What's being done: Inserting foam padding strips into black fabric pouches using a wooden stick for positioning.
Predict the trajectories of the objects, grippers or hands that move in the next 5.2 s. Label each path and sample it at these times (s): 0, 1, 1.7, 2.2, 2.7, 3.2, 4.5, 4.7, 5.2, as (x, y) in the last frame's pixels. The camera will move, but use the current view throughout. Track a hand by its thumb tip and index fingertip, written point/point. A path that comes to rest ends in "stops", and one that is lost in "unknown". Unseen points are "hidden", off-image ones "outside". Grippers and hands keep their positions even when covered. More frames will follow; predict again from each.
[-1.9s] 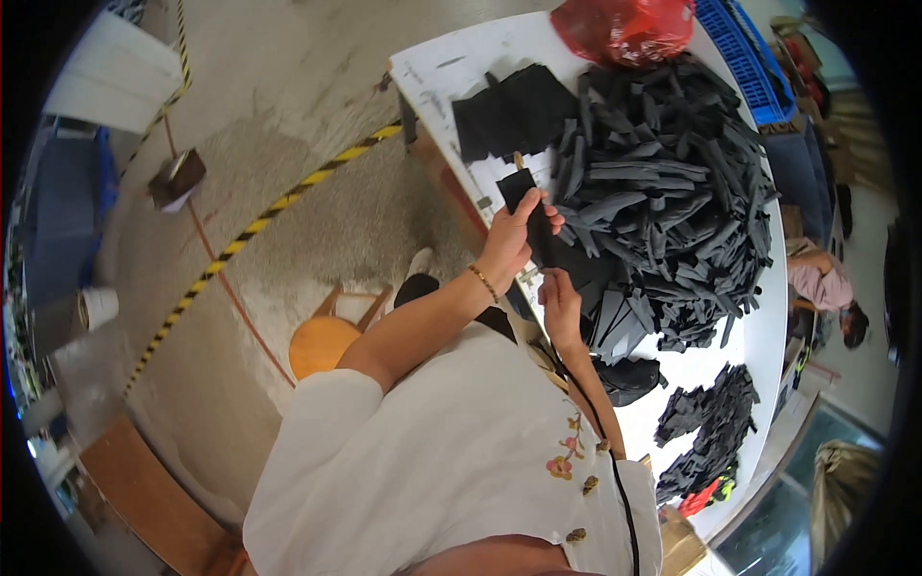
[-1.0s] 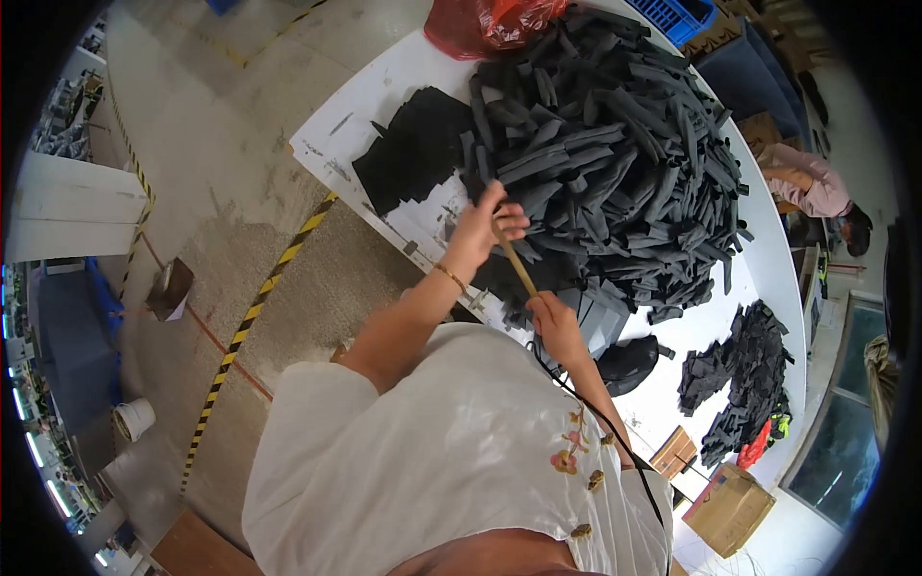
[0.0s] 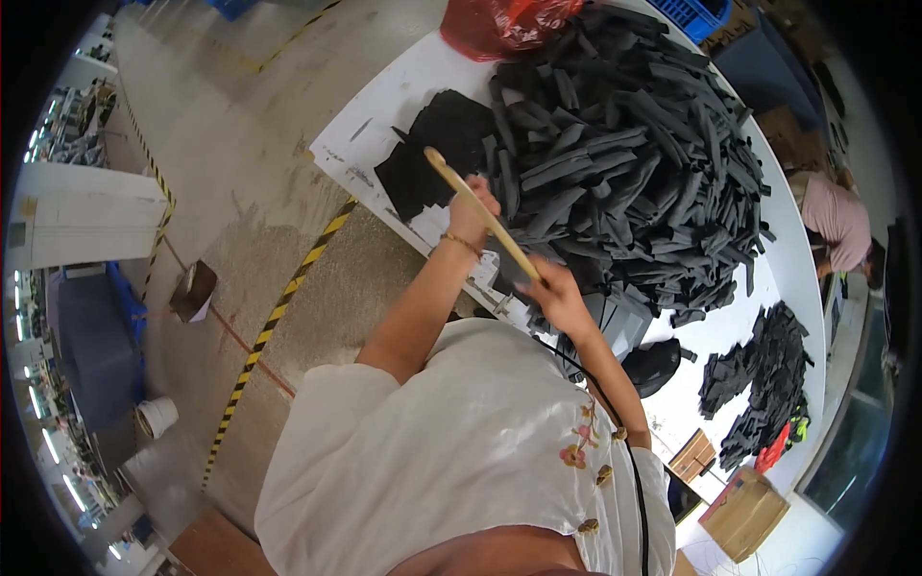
wooden stick: (483, 213) (510, 221) (523, 232) (504, 226) (523, 258) (518, 304) (421, 165) (403, 174) (570, 147)
black fabric pouch: hidden (446, 158) (483, 179) (491, 210) (496, 201) (480, 223) (437, 259) (432, 252) (520, 237)
left hand: (475, 174)/(479, 181) (442, 161)/(438, 160) (479, 183)/(477, 173) (492, 186)/(495, 189) (467, 161)/(501, 169) (463, 177)/(470, 181) (418, 217)/(421, 209) (410, 221)/(423, 222) (524, 247)/(525, 255)
right hand: (522, 289)/(524, 278) (540, 277)/(537, 272) (538, 278)/(531, 280) (521, 275)/(520, 273) (542, 320)/(536, 328) (547, 370)/(551, 375) (457, 219)/(459, 223) (446, 237)/(452, 243) (545, 216)/(546, 219)

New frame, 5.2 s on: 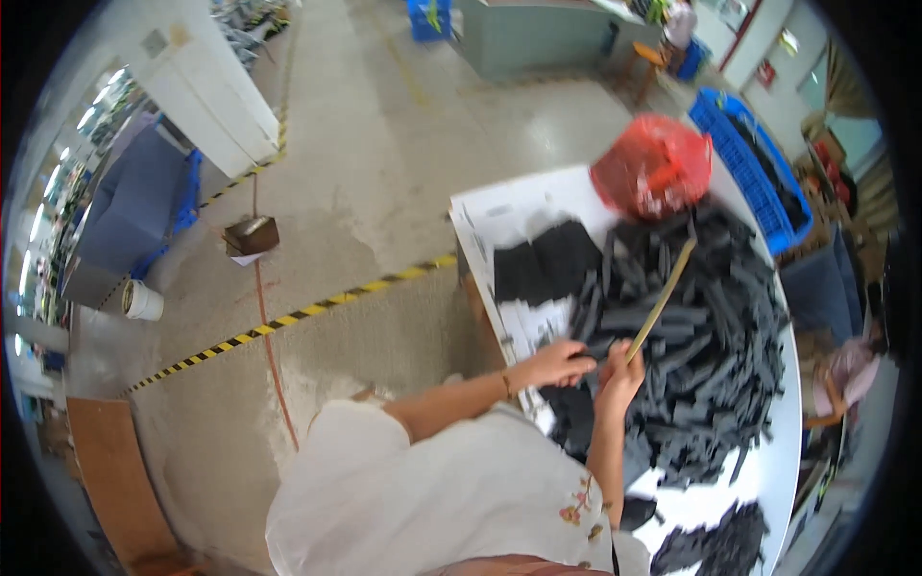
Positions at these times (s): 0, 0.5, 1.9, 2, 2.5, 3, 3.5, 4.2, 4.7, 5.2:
wooden stick: (660, 302) (716, 346) (569, 374) (568, 376) (578, 381) (589, 340) (571, 356) (586, 383) (621, 382) (543, 435)
black fabric pouch: hidden hidden (548, 306) (547, 308) (554, 318) (587, 343) (576, 322) (570, 294) (557, 340) (609, 320)
left hand: (593, 362)/(587, 369) (539, 283)/(528, 291) (553, 304)/(547, 309) (554, 306)/(549, 311) (556, 316)/(551, 321) (577, 350)/(573, 354) (582, 304)/(586, 314) (554, 254)/(567, 273) (563, 309)/(569, 335) (621, 286)/(617, 297)
right hand: (620, 345)/(619, 348) (686, 391)/(685, 392) (576, 419)/(577, 418) (577, 420)/(577, 419) (586, 425)/(587, 424) (585, 382)/(579, 386) (568, 390)/(560, 392) (582, 443)/(573, 450) (608, 431)/(599, 430) (576, 478)/(566, 482)

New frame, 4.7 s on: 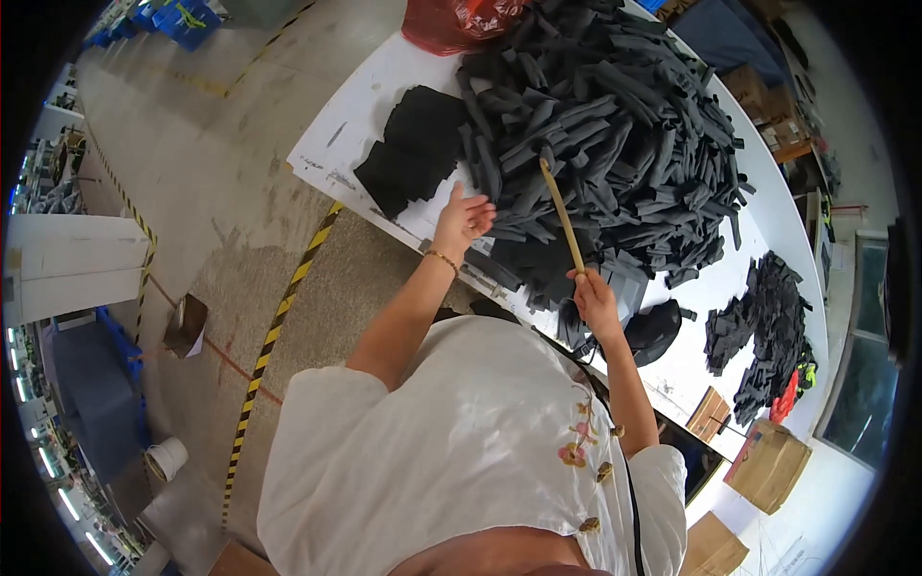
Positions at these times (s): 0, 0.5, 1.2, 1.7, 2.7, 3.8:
wooden stick: (563, 217) (517, 321) (531, 145) (677, 156) (596, 190) (564, 150)
black fabric pouch: (474, 213) (511, 163) (529, 203) (611, 300) hidden hidden
left hand: (458, 181)/(483, 200) (501, 123)/(503, 135) (507, 151)/(507, 166) (522, 120)/(564, 134) (478, 274)/(479, 270) (408, 193)/(406, 195)
right hand: (582, 275)/(571, 278) (578, 345)/(570, 353) (538, 228)/(553, 218) (652, 234)/(634, 243) (601, 244)/(604, 241) (609, 201)/(601, 196)

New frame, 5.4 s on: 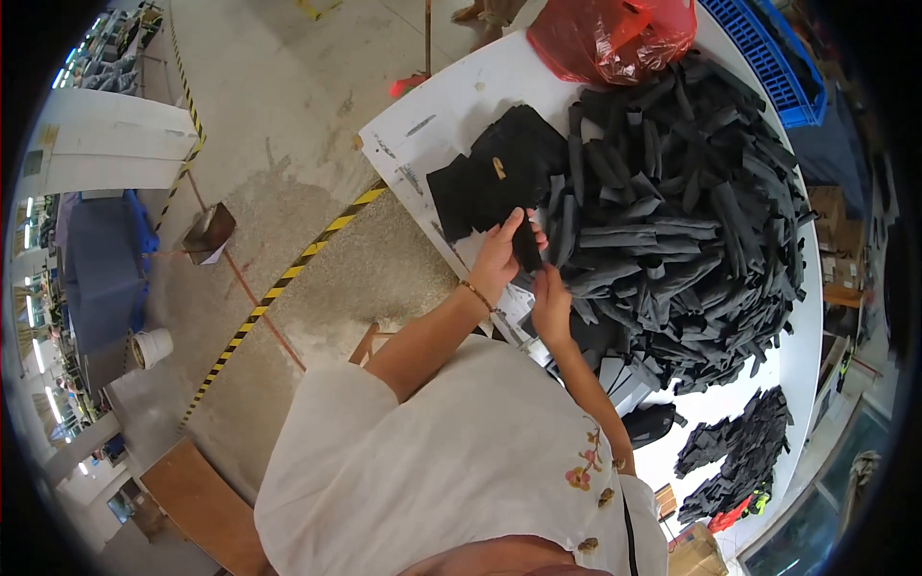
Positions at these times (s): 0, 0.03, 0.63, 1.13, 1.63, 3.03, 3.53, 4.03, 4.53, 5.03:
wooden stick: (523, 217) (522, 217) (515, 331) (581, 181) (669, 147) (754, 175) (583, 203) (534, 231) (522, 257) (503, 229)
black fabric pouch: (521, 230) (522, 232) (488, 215) (544, 221) (596, 239) hidden hidden hidden hidden hidden
black fabric pouch: hidden hidden hidden hidden hidden hidden hidden (449, 198) (463, 203) (475, 121)
left hand: (518, 208)/(529, 216) (517, 205)/(527, 214) (462, 159)/(472, 175) (532, 180)/(541, 196) (590, 250)/(581, 271) (505, 178)/(501, 198) (488, 194)/(479, 199) (457, 203)/(461, 211) (455, 200)/(458, 207) (457, 186)/(465, 187)
right hand: (539, 275)/(537, 267) (541, 275)/(540, 265) (563, 381)/(560, 383) (573, 249)/(572, 258) (634, 207)/(630, 216) (732, 190)/(746, 194) (596, 262)/(598, 257) (566, 284)/(566, 278) (558, 303)/(558, 299) (536, 277)/(533, 263)

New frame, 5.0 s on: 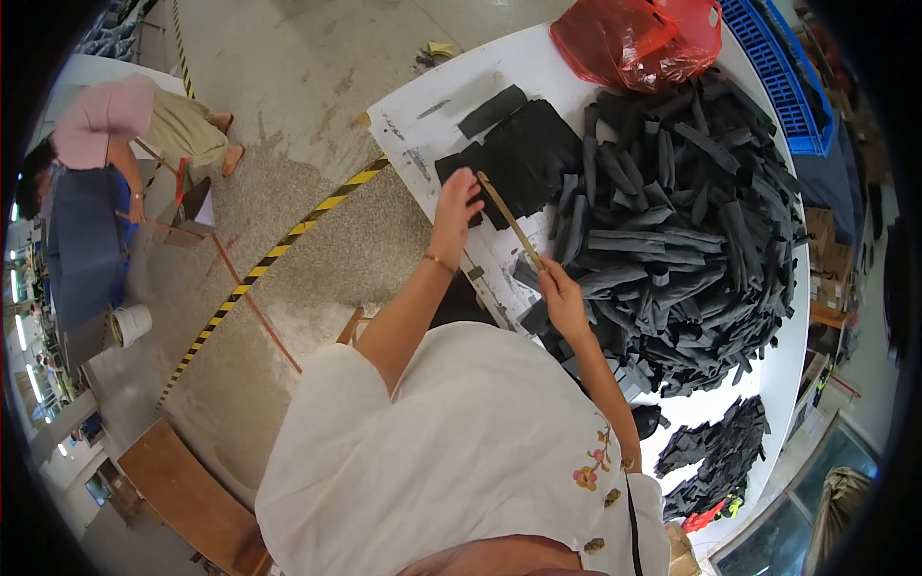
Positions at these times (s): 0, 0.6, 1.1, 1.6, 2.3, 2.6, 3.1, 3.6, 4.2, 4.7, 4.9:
wooden stick: (511, 223) (532, 254) (528, 213) (531, 227) (531, 185) (536, 188) (531, 276) (609, 221) (613, 165) (752, 170) (822, 243)
black fabric pouch: (493, 111) (489, 107) (475, 137) (482, 147) (530, 215) (534, 213) (506, 185) (555, 202) (576, 216) (640, 242) hidden
left hand: (469, 176)/(475, 178) (485, 121)/(473, 105) (484, 127)/(486, 130) (493, 137)/(492, 138) (538, 203)/(539, 203) (540, 182)/(544, 184) (511, 131)/(515, 136) (529, 148)/(542, 156) (574, 175)/(572, 171) (612, 261)/(597, 275) (587, 288)/(572, 306)
right hand: (541, 274)/(538, 260) (555, 303)/(556, 292) (554, 275)/(552, 264) (555, 289)/(553, 278) (549, 254)/(549, 242) (547, 259)/(549, 246) (549, 337)/(543, 337) (581, 270)/(593, 261) (597, 234)/(595, 237) (693, 215)/(684, 223) (757, 240)/(742, 240)

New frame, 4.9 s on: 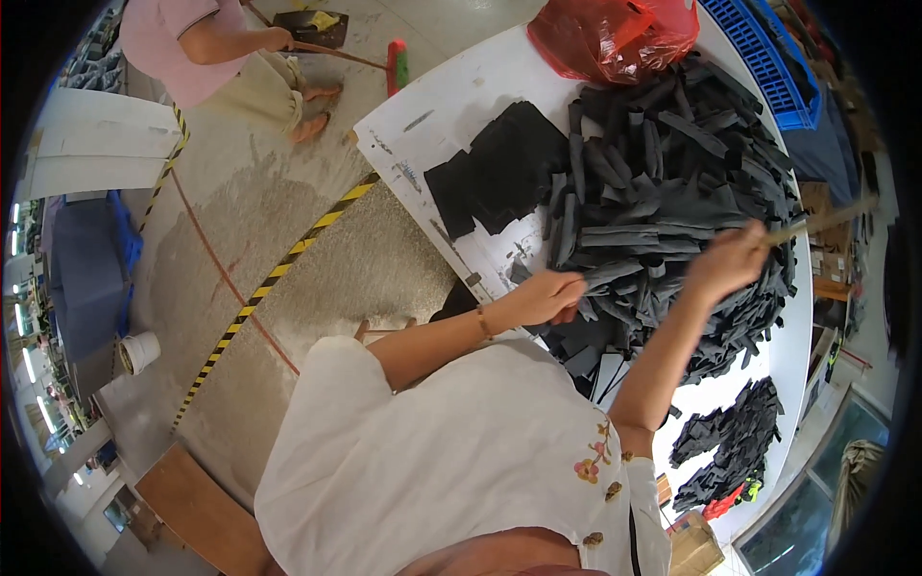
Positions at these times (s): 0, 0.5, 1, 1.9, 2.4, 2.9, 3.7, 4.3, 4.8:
wooden stick: (818, 222) (642, 188) (543, 244) (509, 197) (519, 300) (589, 176) (757, 188) (822, 250) (624, 220)
black fabric pouch: hidden hidden (476, 187) (515, 222) (472, 211) (554, 237) (653, 244) hidden hidden
left hand: (583, 286)/(569, 305) (495, 182)/(483, 196) (478, 184)/(476, 195) (518, 207)/(529, 212) (454, 150)/(464, 157) (537, 185)/(541, 196) (582, 262)/(570, 284) (584, 314)/(575, 326) (498, 208)/(498, 207)
right hand: (752, 224)/(737, 226) (629, 256)/(634, 249) (577, 299)/(580, 286) (536, 265)/(532, 249) (547, 364)/(544, 369) (579, 247)/(578, 250) (726, 224)/(712, 224) (785, 238)/(769, 238) (639, 290)/(637, 280)

